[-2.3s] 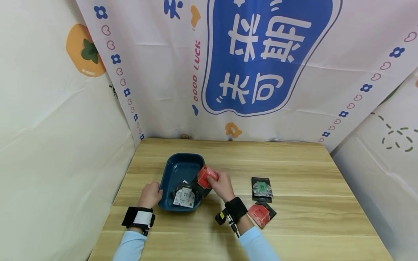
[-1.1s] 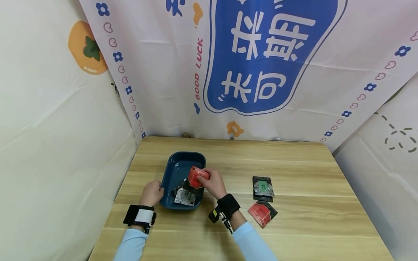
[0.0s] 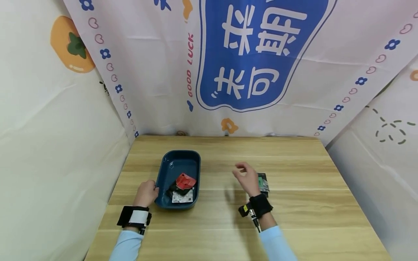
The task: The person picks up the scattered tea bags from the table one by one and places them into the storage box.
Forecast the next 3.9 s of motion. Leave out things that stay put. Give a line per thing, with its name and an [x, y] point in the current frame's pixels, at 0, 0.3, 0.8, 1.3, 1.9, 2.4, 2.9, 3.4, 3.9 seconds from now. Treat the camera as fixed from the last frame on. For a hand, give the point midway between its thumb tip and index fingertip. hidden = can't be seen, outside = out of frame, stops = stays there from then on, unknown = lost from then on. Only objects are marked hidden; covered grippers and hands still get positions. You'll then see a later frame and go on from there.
green and silver tea bag: [263, 183] [263, 183] [258, 183] [258, 181] [261, 182] [263, 181] [263, 181] [260, 179] [256, 178]
right hand: [228, 168] [253, 171] [258, 178] [256, 179] [259, 181] [258, 180] [257, 181] [254, 178] [250, 177]

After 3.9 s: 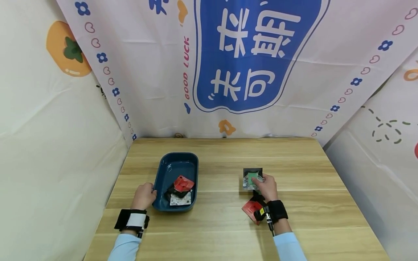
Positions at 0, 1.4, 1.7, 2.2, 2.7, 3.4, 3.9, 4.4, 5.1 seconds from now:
green and silver tea bag: [253, 179] [242, 177] [240, 176] [235, 174] [231, 172] [227, 171] [224, 169] [217, 170] [210, 170]
right hand: [247, 178] [238, 178] [235, 176] [230, 174] [227, 173] [223, 172] [220, 170] [212, 169] [206, 169]

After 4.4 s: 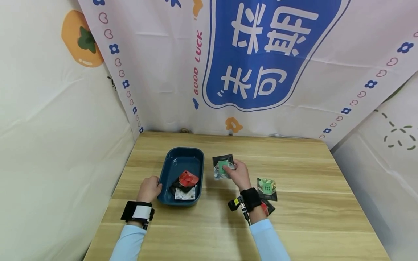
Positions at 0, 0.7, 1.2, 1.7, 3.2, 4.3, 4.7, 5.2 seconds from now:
green and silver tea bag: [223, 167] [216, 167] [213, 167] [207, 168] [187, 179] stops
green and yellow tea bag: [267, 189] [267, 189] [267, 189] [267, 189] [267, 189] [269, 185] [272, 186] [262, 177]
right hand: [218, 165] [212, 165] [209, 165] [203, 165] [223, 168] [266, 187] [270, 182] [257, 175]

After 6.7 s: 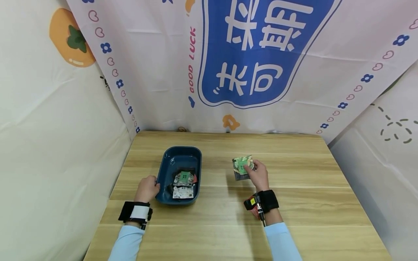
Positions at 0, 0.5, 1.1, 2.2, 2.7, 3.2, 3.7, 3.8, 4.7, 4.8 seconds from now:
green and yellow tea bag: [243, 167] [240, 167] [235, 167] [227, 166] [223, 166] [220, 165] [218, 166] [217, 166] [213, 165] [212, 165]
right hand: [240, 164] [236, 164] [231, 163] [223, 163] [220, 163] [217, 162] [215, 163] [214, 163] [210, 162] [209, 162]

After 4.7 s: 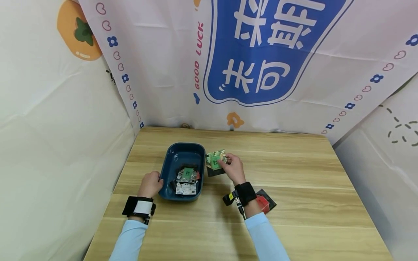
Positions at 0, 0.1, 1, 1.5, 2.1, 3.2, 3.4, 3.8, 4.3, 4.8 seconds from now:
green and yellow tea bag: [216, 162] [216, 162] [208, 161] [204, 162] [201, 163] [186, 177] stops
red and black tea bag: [265, 202] [265, 202] [265, 202] [265, 202] [265, 202] [265, 202] [265, 202] [261, 199] [260, 198] [260, 190]
right hand: [213, 159] [212, 159] [205, 158] [202, 159] [198, 159] [221, 165] [251, 176] [259, 195] [258, 199] [258, 190]

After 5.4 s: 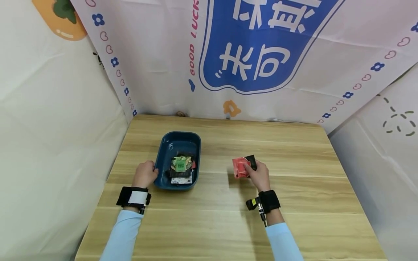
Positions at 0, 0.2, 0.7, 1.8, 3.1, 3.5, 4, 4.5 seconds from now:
red and black tea bag: [244, 167] [240, 162] [232, 157] [223, 154] [213, 153] [209, 153] [206, 152] [202, 153]
right hand: [240, 166] [236, 162] [227, 156] [217, 152] [208, 151] [205, 150] [201, 150] [198, 150]

